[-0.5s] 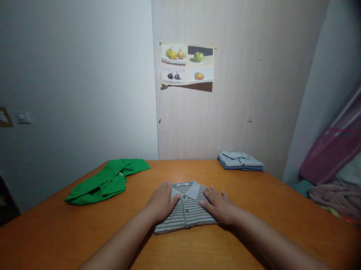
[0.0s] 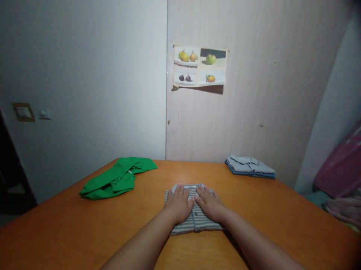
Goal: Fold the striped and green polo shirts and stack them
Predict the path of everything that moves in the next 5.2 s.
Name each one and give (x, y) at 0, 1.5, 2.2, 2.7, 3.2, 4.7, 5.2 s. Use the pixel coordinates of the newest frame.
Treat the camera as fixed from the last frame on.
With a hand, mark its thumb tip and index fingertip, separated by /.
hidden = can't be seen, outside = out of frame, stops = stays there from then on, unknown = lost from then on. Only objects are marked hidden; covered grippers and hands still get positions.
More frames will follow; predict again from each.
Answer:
gray striped polo shirt: (195, 210) hidden (193, 209) (211, 191) (244, 170) (252, 162) (247, 160)

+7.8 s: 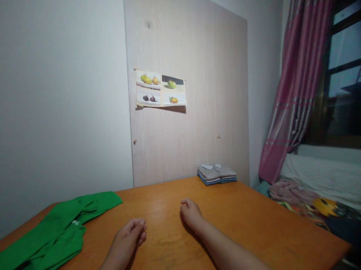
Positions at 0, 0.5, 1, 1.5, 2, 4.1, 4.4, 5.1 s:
green polo shirt: (59, 227) (59, 227) (27, 259) (70, 253) (143, 262) (144, 231) (151, 237) (149, 242)
left hand: (148, 221)/(145, 230) (137, 217)/(133, 228) (95, 232)/(85, 225) (114, 243)/(118, 238) (151, 224)/(151, 218) unknown

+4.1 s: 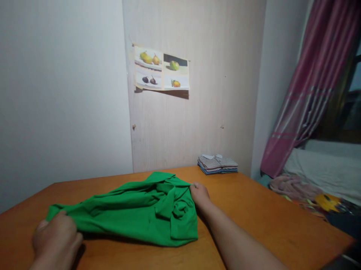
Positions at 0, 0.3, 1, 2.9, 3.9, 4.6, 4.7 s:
green polo shirt: (138, 211) (145, 216) (143, 221) (125, 241) (126, 242) (108, 235) (108, 233)
right hand: (192, 187)/(189, 192) (191, 185)/(189, 181) (176, 193)/(175, 196) unknown

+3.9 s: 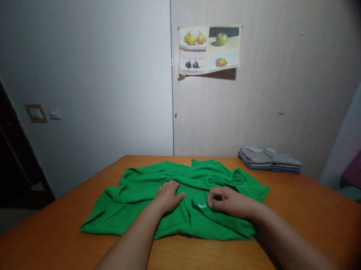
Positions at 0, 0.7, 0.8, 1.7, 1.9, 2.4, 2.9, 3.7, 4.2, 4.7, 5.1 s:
green polo shirt: (178, 204) (163, 195) (163, 194) (166, 192) (166, 192) (165, 192) (166, 192) (164, 195) stops
left hand: (184, 195)/(180, 187) (202, 201)/(200, 192) (214, 223)/(212, 200) (216, 234)/(193, 233) (217, 230)/(201, 236) (213, 212)/(210, 211) (213, 216)/(210, 212) (210, 206)/(211, 198) (210, 208)/(211, 199) (210, 217)/(209, 207) (210, 219)/(210, 208)
right hand: (212, 206)/(210, 207) (246, 169)/(246, 167) (253, 171)/(254, 168) (234, 178)/(237, 170) (237, 180)/(238, 171) (234, 181)/(231, 179) (237, 173)/(234, 171) (228, 171)/(228, 171) (232, 170)/(229, 166) unknown

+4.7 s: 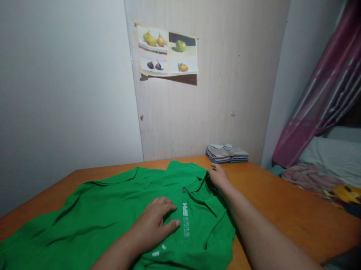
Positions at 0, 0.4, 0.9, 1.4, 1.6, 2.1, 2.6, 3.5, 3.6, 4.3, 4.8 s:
green polo shirt: (129, 212) (128, 213) (127, 215) (129, 215) (131, 218) (130, 222) (125, 213) (113, 211) (114, 211) (98, 219) (95, 223)
left hand: (179, 224)/(179, 212) (179, 225)/(180, 213) (179, 228)/(180, 212) (179, 229)/(179, 213) (180, 231)/(180, 213) (187, 238)/(185, 216) (173, 230)/(174, 234) (170, 212)/(160, 222) (169, 216)/(159, 224) (138, 195)/(136, 199) (143, 180)/(141, 180)

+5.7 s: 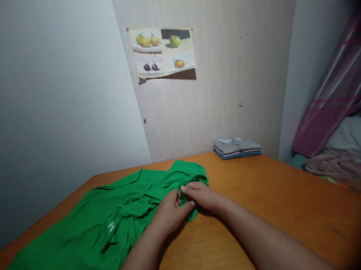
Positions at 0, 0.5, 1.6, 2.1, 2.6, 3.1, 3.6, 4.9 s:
green polo shirt: (116, 215) (116, 214) (110, 215) (112, 215) (112, 216) (109, 224) (112, 221) (105, 228)
right hand: (181, 189)/(185, 200) (195, 175)/(195, 177) (204, 180)/(202, 176) (203, 179)/(200, 175) (203, 176)/(201, 177) (193, 183)/(201, 191) (200, 184)/(194, 184) unknown

